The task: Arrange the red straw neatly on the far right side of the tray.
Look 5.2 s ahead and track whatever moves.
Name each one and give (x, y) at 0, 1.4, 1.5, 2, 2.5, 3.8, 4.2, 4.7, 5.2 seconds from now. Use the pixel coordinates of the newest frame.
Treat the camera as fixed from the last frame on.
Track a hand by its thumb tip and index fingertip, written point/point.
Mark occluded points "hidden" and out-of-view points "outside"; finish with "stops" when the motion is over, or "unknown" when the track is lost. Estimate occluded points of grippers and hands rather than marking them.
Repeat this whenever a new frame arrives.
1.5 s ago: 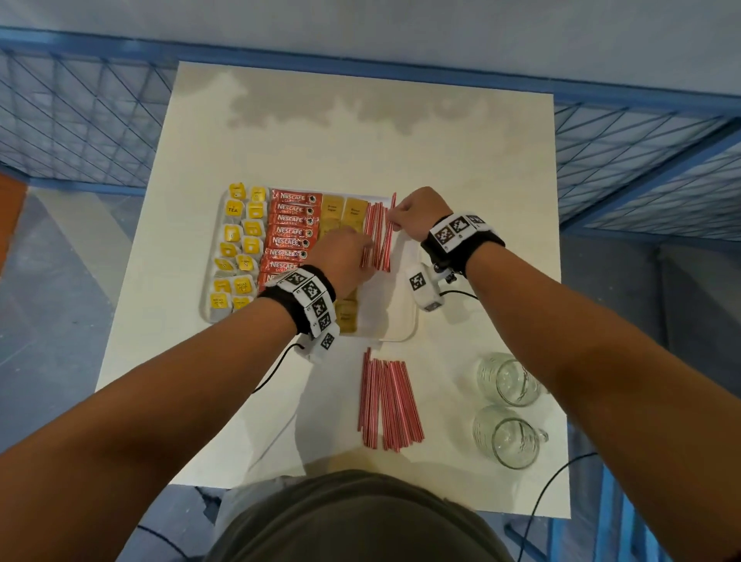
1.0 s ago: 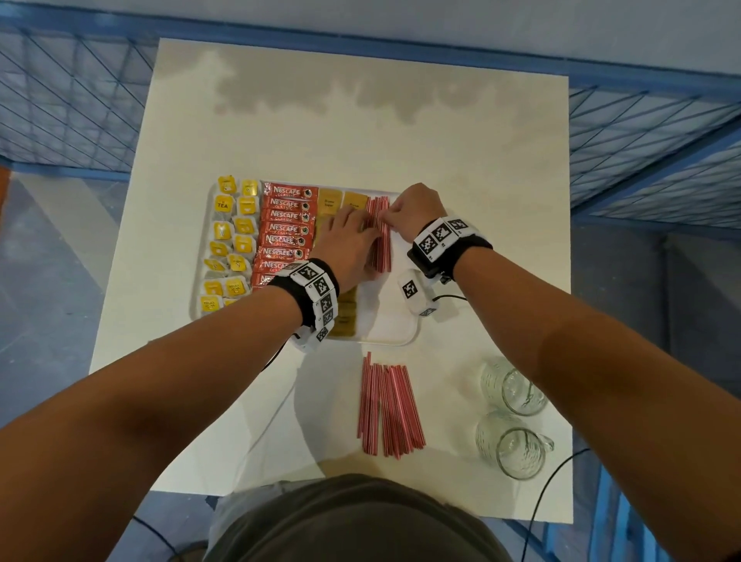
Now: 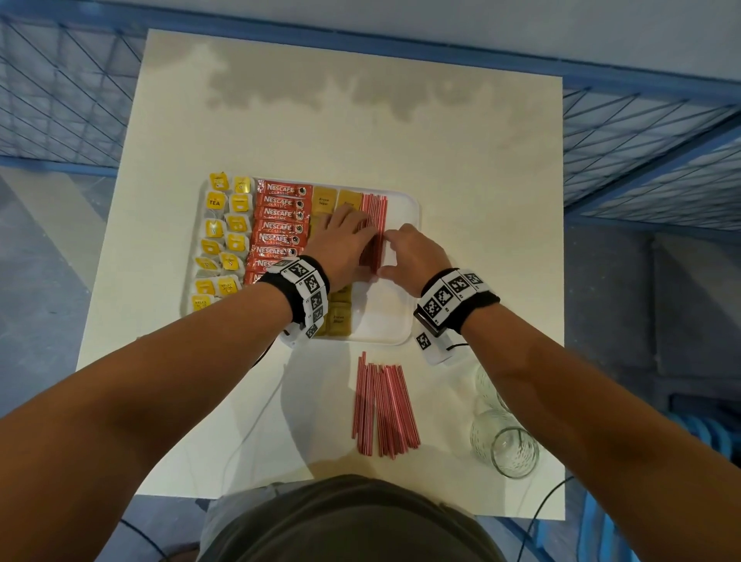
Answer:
small bunch of red straws: hidden hidden hidden (406, 433) (408, 426) (393, 238) (389, 237) (392, 244) (392, 244)
small bunch of red straws: hidden hidden hidden (357, 407) (355, 407) (352, 343) (352, 333) (353, 334) (359, 334)
left hand: (374, 278)/(374, 230) (380, 407)/(345, 410) (380, 406)/(348, 411) (361, 398)/(346, 417) (358, 397)/(344, 413) (351, 332)/(347, 344) (352, 322)/(350, 332) (353, 322)/(354, 329) (358, 320)/(358, 325)
right hand: (378, 271)/(383, 241) (396, 405)/(412, 399) (394, 410)/(414, 406) (395, 408)/(416, 428) (398, 405)/(410, 424) (391, 235)/(400, 238) (381, 236)/(397, 235) (379, 237)/(390, 254) (354, 301)/(366, 312)

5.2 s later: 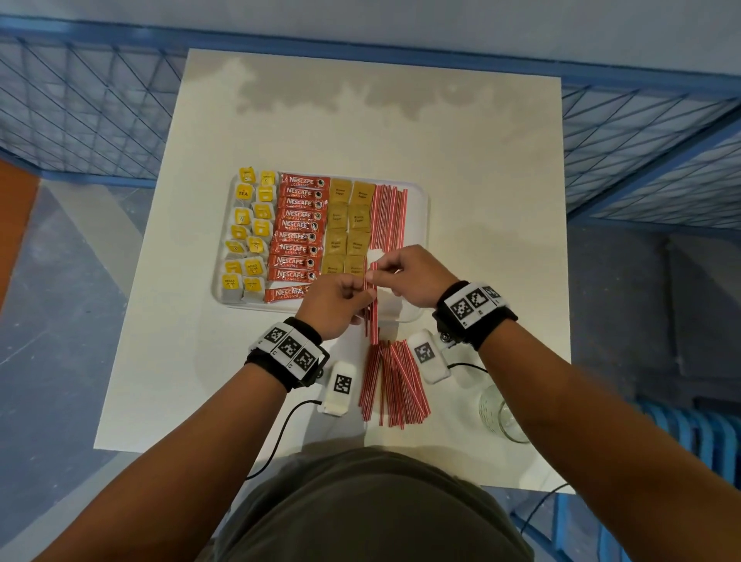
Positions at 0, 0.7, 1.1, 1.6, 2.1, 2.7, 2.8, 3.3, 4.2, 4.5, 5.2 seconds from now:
small bunch of red straws: (372, 305) (373, 298) (384, 262) (408, 218) stops
small bunch of red straws: hidden hidden hidden hidden hidden hidden hidden hidden (420, 383) (424, 380) (422, 227)
small bunch of red straws: hidden hidden hidden hidden hidden hidden hidden (382, 373) (374, 378) (371, 372) (371, 326)
left hand: (371, 292)/(371, 297) (376, 294)/(376, 304) (381, 288)/(380, 292) (387, 355)/(359, 368) (388, 355)/(367, 359) (390, 358)/(369, 364) (388, 358)/(369, 368) (386, 363)/(375, 375) (380, 369)/(371, 378) (377, 362)/(368, 370) (371, 319)/(365, 331)
right hand: (367, 273)/(378, 284) (373, 269)/(381, 279) (380, 230)/(397, 248) (414, 195)/(425, 201) (409, 199)/(421, 197) (415, 223)/(421, 241) (414, 241)/(418, 259) (402, 346)/(425, 365) (409, 366)/(425, 384) (415, 366)/(425, 384) (412, 216)/(420, 221)

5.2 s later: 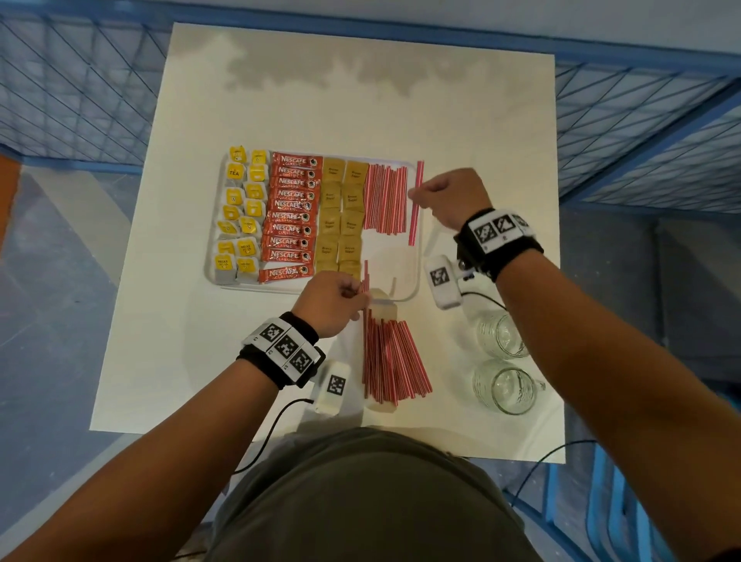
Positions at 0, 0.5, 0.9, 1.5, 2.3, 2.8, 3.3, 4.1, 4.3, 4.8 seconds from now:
small bunch of red straws: (366, 302) (368, 285) (369, 276) (371, 276) (366, 293) (375, 259) (392, 231) (410, 201) stops
left hand: (366, 296)/(360, 307) (370, 279)/(364, 291) (372, 268)/(367, 280) (373, 263)/(371, 275) (375, 265)/(381, 274) (374, 268)/(376, 277) (380, 292)/(370, 310) (384, 337)/(361, 336) (380, 337)/(358, 339) (367, 337)/(354, 354)
right hand: (406, 192)/(414, 197) (405, 186)/(415, 192) (407, 189)/(418, 197) (376, 232)/(374, 238) (376, 247)/(373, 248) (383, 226)/(385, 238) (395, 200)/(406, 222) (409, 184)/(423, 186) (409, 183)/(425, 183) (405, 205)/(419, 227)

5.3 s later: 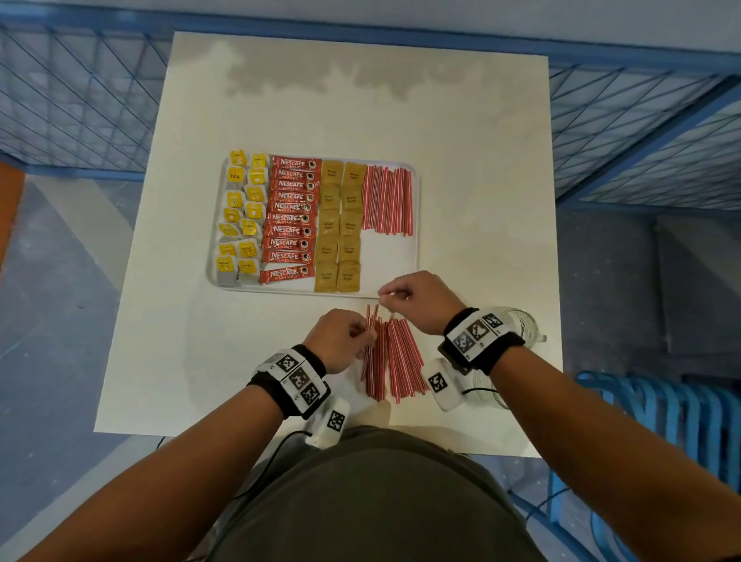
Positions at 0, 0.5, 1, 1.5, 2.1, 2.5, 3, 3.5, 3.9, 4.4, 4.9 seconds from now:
small bunch of red straws: (367, 345) (359, 349) (369, 319) (373, 262) (365, 259) stops
small bunch of red straws: hidden hidden hidden hidden hidden (363, 351) (357, 353) (362, 349) (373, 323) (380, 250) (373, 262)
left hand: (373, 333)/(369, 344) (372, 323)/(368, 346) (370, 318)/(371, 337) (379, 335)/(368, 347) (377, 344)/(357, 356) (368, 341)/(358, 350) (360, 343)/(356, 355) (369, 337)/(365, 344) (378, 332)/(371, 336) (383, 347)/(364, 340) (374, 342)/(365, 349)
right hand: (381, 296)/(378, 296) (373, 308)/(368, 308) (370, 291)/(378, 307) (376, 227)/(386, 248) (364, 233)/(375, 243) (360, 232)/(382, 243) (378, 287)/(393, 307) (370, 312)/(368, 319) (372, 291)/(378, 303) (383, 218)/(392, 233) (378, 229)/(389, 241)

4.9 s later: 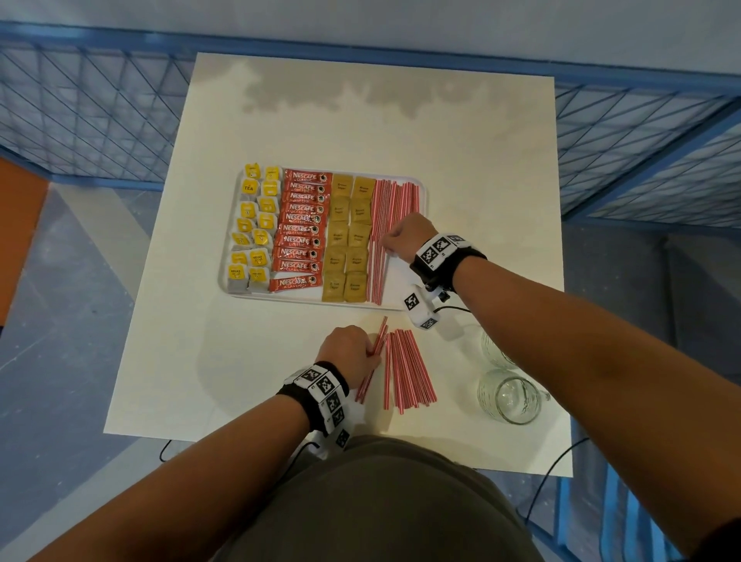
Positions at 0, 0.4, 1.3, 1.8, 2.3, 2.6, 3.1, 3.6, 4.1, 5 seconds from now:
small bunch of red straws: hidden (369, 362) (375, 357) (392, 292) (391, 275) (386, 276) (386, 274) (386, 274) (386, 274) hidden
small bunch of red straws: hidden hidden hidden hidden (370, 360) (370, 360) (370, 361) (368, 353) (374, 348) (385, 302)
left hand: (379, 352)/(370, 360) (372, 353)/(369, 358) (383, 351)/(380, 359) (382, 359)/(368, 357) (376, 363)/(365, 367) (373, 361)/(367, 365) (369, 359)/(365, 371) (369, 360)/(365, 366) (379, 351)/(385, 351) (387, 336)/(385, 331)
right hand: (385, 241)/(396, 253) (391, 243)/(404, 260) (384, 325)/(395, 342) (395, 254)/(407, 274) (389, 244)/(403, 260) (388, 247)/(399, 262) (387, 250)/(401, 268) (391, 319)/(390, 316) (392, 305)/(386, 308) (388, 269)/(398, 288)

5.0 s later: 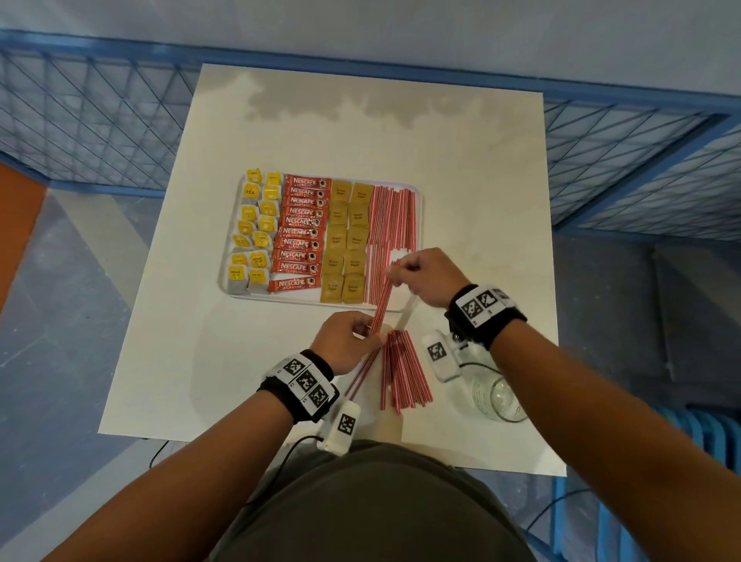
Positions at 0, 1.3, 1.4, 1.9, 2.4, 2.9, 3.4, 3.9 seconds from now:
small bunch of red straws: (382, 301) (391, 276) stops
left hand: (384, 335)/(382, 330) (366, 358)/(361, 365) (368, 358)/(361, 365) (372, 362)/(368, 362) (361, 366)/(360, 371) (359, 369)/(359, 374) (356, 366)/(356, 369) (358, 367)/(357, 366)
right hand: (385, 268)/(395, 288) (396, 261)/(411, 277) (399, 286)/(416, 304) (399, 351)/(420, 355) (408, 358)/(423, 370) (414, 360)/(427, 376) (403, 354)/(420, 374) (395, 349)/(403, 366)

